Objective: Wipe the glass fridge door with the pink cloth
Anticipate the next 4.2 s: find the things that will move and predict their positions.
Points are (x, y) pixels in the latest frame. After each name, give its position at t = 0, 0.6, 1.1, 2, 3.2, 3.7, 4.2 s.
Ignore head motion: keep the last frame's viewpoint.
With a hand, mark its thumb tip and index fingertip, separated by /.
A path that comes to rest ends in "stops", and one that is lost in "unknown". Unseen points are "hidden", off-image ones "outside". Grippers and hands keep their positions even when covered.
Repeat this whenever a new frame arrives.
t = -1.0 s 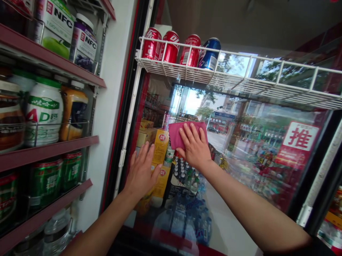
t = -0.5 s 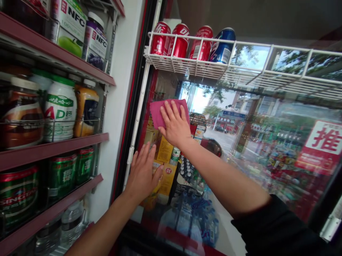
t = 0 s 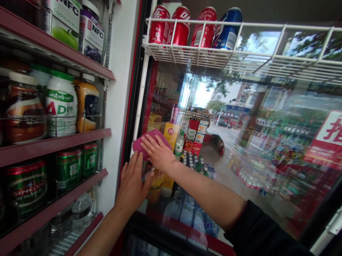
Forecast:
pink cloth: (150, 144) (192, 161) (187, 161) (251, 180) (253, 173) (292, 183) (283, 200)
left hand: (151, 172)/(142, 154) (174, 182)/(168, 162) (180, 186)/(174, 163) (232, 210)/(230, 183) (240, 211)/(230, 180) (245, 216)/(236, 186) (238, 218)/(227, 186)
right hand: (147, 158)/(140, 143) (188, 176)/(185, 159) (180, 175)/(179, 158) (239, 191)/(246, 173) (242, 185)/(251, 168) (269, 184)/(290, 175) (262, 199)/(282, 192)

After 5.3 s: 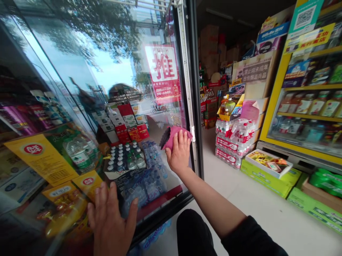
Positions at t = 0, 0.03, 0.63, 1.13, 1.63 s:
pink cloth: (175, 138) (175, 138) (165, 180) (148, 250) outside
left hand: (135, 199)/(112, 183) (135, 199)/(111, 183) (144, 217)/(143, 207) outside/(139, 247) outside
right hand: (167, 147)/(175, 135) (168, 147)/(175, 135) (170, 177)/(166, 173) (161, 218)/(149, 227) (158, 244)/outside

